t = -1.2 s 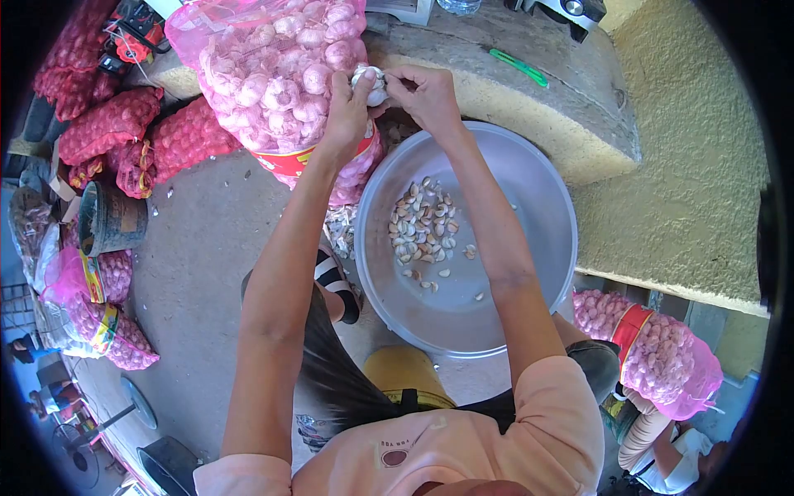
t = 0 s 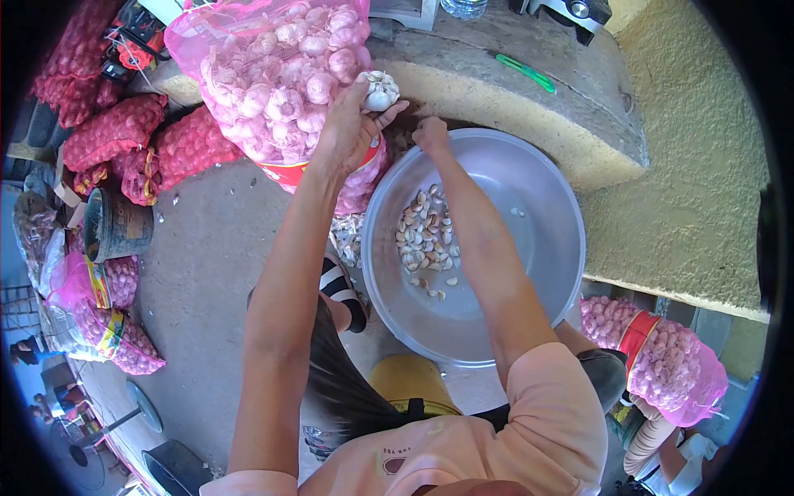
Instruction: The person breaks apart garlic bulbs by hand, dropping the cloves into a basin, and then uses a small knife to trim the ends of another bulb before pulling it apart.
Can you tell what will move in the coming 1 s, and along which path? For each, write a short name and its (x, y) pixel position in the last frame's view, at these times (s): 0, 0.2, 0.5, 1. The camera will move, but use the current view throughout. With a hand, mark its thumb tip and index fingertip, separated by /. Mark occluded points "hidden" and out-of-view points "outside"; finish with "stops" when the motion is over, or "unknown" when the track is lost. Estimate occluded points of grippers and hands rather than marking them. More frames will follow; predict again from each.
right hand: (412, 131)/(417, 128) (412, 132)/(411, 128) (406, 97)/(400, 99) (390, 94)/(388, 96)

